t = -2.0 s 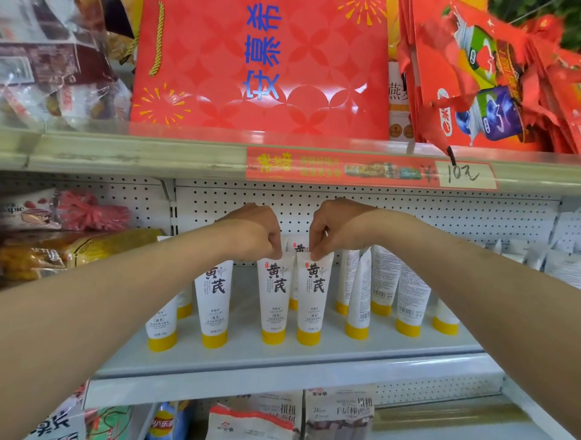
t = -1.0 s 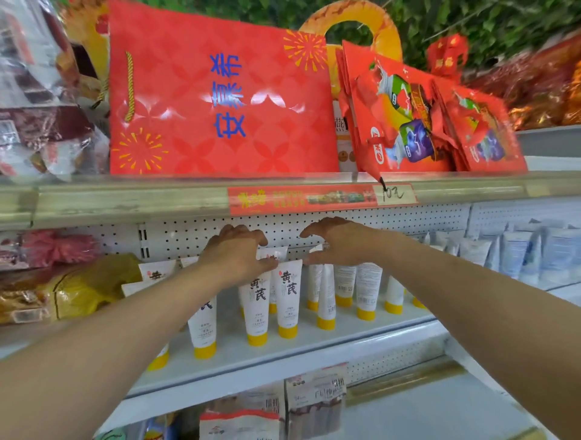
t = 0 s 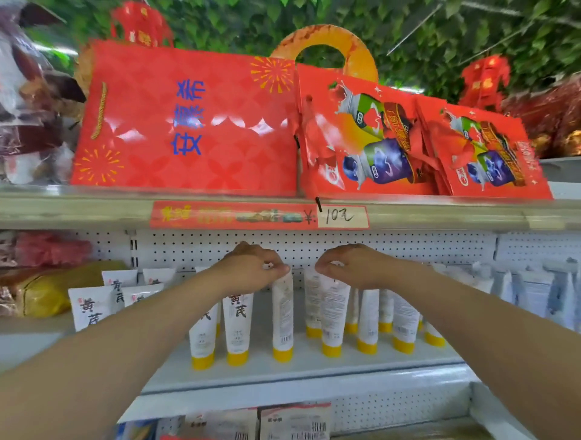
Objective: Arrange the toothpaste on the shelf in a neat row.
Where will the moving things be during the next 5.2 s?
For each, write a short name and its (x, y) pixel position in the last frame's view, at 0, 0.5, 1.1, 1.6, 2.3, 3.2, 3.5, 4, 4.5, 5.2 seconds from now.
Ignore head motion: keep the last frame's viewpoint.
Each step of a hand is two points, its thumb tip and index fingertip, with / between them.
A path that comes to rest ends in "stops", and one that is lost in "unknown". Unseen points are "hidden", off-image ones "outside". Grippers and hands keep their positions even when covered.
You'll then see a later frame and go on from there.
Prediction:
white tube with yellow cap: (283, 316) (283, 316) (283, 316) (283, 316) (283, 316) (281, 317) (283, 322) (283, 320) (283, 320) (287, 339)
white tube with yellow cap: (333, 316) (333, 316) (333, 316) (333, 316) (333, 316) (318, 320) stops
white tube with yellow cap: (272, 306) (272, 306) (281, 278) (283, 277) (290, 278) (294, 273) (294, 273) (294, 273) (294, 273) hidden
white tube with yellow cap: (314, 304) (314, 304) (313, 301) (312, 296) (322, 292) (322, 272) stops
left hand: (288, 264)/(283, 267) (303, 245)/(293, 273) (282, 269)/(284, 266) (281, 269)/(280, 268) (301, 267)/(295, 268) (290, 283)/(289, 283) (290, 283)/(287, 282) (291, 280)/(287, 280) (295, 281)/(290, 281) (386, 275)/(383, 276)
right hand: (316, 265)/(316, 266) (305, 256)/(305, 271) (315, 270)/(308, 271) (305, 268)/(306, 267) (317, 262)/(323, 264) (318, 285)/(316, 279) (318, 283)/(319, 280) (320, 283)/(319, 279) (319, 281)/(318, 277) (405, 266)/(402, 272)

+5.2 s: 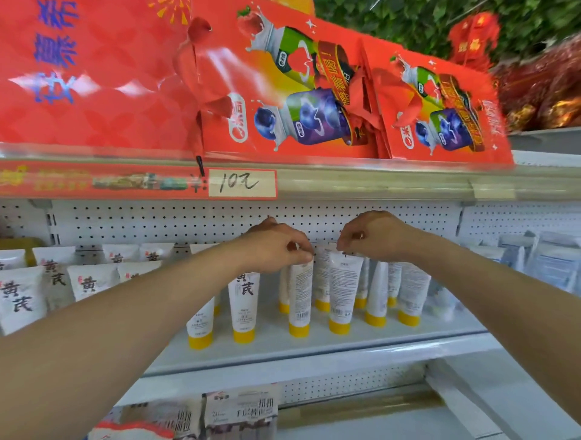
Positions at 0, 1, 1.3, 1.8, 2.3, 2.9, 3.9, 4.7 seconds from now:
white tube with yellow cap: (284, 290) (284, 290) (284, 290) (284, 290) (287, 273) (286, 269) (294, 277) (294, 277)
left hand: (313, 254)/(314, 255) (312, 261)/(307, 258) (311, 258)/(302, 254) (309, 228)/(297, 240) (312, 224)/(301, 247) (297, 241)/(292, 240) (316, 228)/(310, 215) (396, 246)/(389, 243)
right hand: (340, 243)/(338, 249) (339, 257)/(338, 255) (336, 255)/(334, 252) (330, 232)/(334, 239) (317, 235)/(320, 246) (325, 241)/(323, 241) (346, 225)/(343, 214) (427, 241)/(414, 242)

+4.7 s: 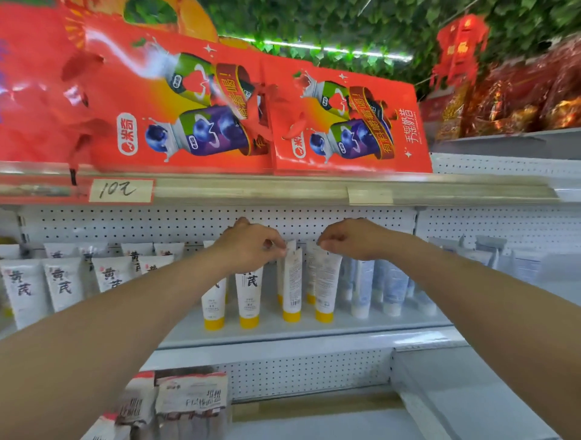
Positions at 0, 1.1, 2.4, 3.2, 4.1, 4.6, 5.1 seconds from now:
white tube with yellow cap: (292, 284) (290, 288) (289, 288) (291, 298) stops
white tube with yellow cap: (281, 277) (281, 277) (281, 277) (288, 250) (286, 250) (287, 250) (296, 267)
white tube with yellow cap: (311, 272) (311, 272) (311, 272) (313, 253) (307, 262) (308, 260) (304, 256)
left hand: (285, 247)/(287, 244) (291, 252)/(299, 252) (296, 254)/(291, 252) (303, 224)/(298, 242) (290, 244)/(288, 241) (292, 245)/(289, 242) (359, 234)/(355, 238)
right hand: (321, 242)/(318, 244) (335, 250)/(320, 254) (319, 251)/(320, 251) (316, 239)/(310, 246) (309, 245)/(310, 242) (309, 241)/(318, 242) (364, 226)/(371, 237)

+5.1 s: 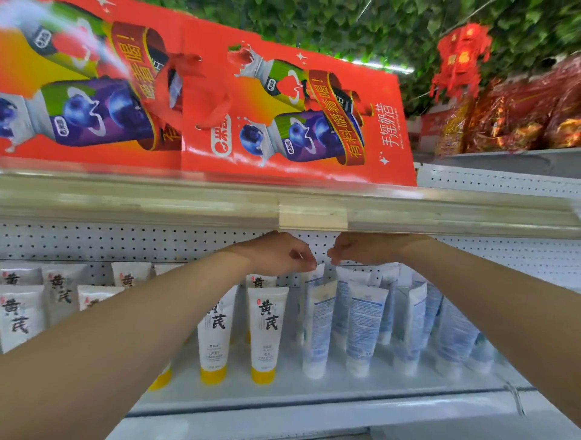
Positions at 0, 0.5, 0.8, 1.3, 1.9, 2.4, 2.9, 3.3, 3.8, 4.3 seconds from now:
white tube with yellow cap: (231, 303) (238, 331) stops
white and blue tube: (309, 290) (308, 281) (312, 278) (313, 275) (317, 298) stops
white and blue tube: (346, 295) (353, 279) (354, 278) (342, 286) (344, 293) stops
left hand: (317, 263)/(314, 267) (323, 254)/(315, 270) (315, 267)/(312, 265) (313, 263)/(310, 264) (332, 259)/(328, 251) (349, 278)/(343, 281) (330, 283)/(339, 281) (332, 291)/(331, 286) stops
right hand: (327, 251)/(336, 266) (343, 262)/(356, 274) (350, 264)/(343, 268) (348, 263)/(349, 266) (353, 257)/(352, 255) (358, 286)/(356, 288) (366, 291)/(361, 284) (360, 291)/(358, 285) (360, 291)/(356, 284) (365, 293)/(359, 285)

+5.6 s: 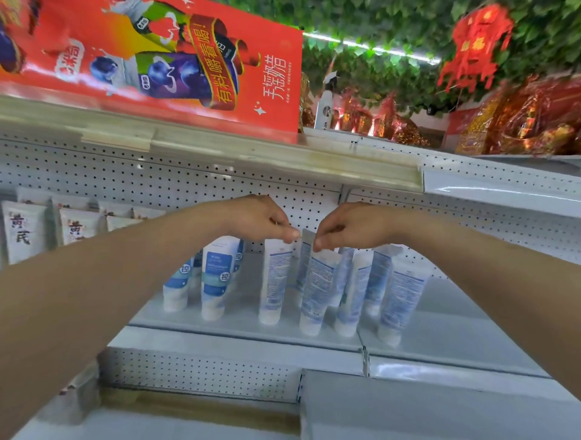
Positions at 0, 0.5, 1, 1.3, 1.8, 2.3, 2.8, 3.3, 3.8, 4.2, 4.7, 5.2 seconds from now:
white and blue tube: (303, 262) (303, 262) (303, 262) (303, 262) (303, 262) (303, 262) (303, 262) (271, 244) stops
white and blue tube: (340, 275) (340, 275) (340, 275) (340, 275) (340, 275) (340, 275) (340, 275) (316, 251) (311, 250) (310, 248) stops
left hand: (302, 234)/(290, 241) (283, 245)/(283, 241) (283, 242)/(278, 239) (288, 244)/(282, 240) (292, 244)/(285, 240) (303, 232)/(288, 232) (306, 212)/(293, 230) (279, 224)/(280, 231) (280, 228)/(280, 226) (280, 229)/(281, 227) (290, 222)/(288, 220) (369, 232)/(361, 238)
right hand: (312, 243)/(314, 250) (314, 246)/(313, 243) (311, 244)/(313, 243) (316, 247)/(318, 245) (313, 247)/(316, 246) (313, 229)/(320, 234) (308, 223)/(309, 228) (313, 233)/(304, 233) (308, 230)/(308, 229) (308, 229)/(306, 227) (325, 219)/(330, 221) (380, 231)/(377, 237)

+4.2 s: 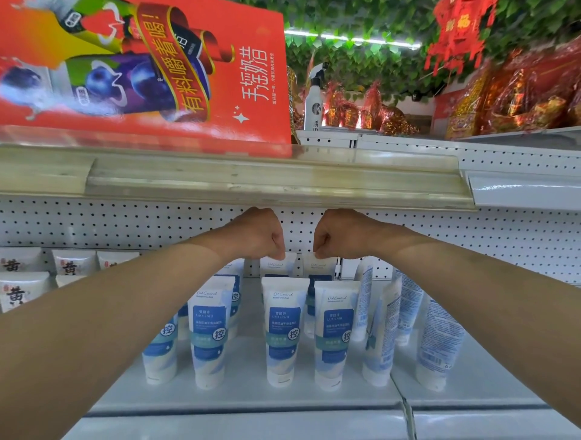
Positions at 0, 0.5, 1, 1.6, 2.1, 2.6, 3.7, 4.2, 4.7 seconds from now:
white and blue tube: (362, 298) (362, 298) (362, 298) (358, 293) (353, 289) (359, 281) (373, 277) (414, 314) (414, 314)
white and blue tube: (408, 307) (408, 307) (408, 307) (408, 301) (407, 297) (403, 295) (402, 298) (427, 309) (427, 309)
left hand: (282, 255)/(282, 252) (293, 246)/(290, 244) (393, 251)/(383, 258) (385, 246)/(373, 261) (366, 258)/(362, 256) (373, 258)/(365, 253) (378, 258)/(370, 250) (428, 267)/(410, 266) (435, 278)/(405, 286)
right hand: (315, 252)/(312, 248) (335, 239)/(342, 241) (406, 247)/(401, 255) (417, 255)/(400, 260) (407, 263)/(407, 261) (401, 259)/(403, 258) (396, 255)/(395, 252) (433, 262)/(434, 262) (438, 283)/(440, 292)

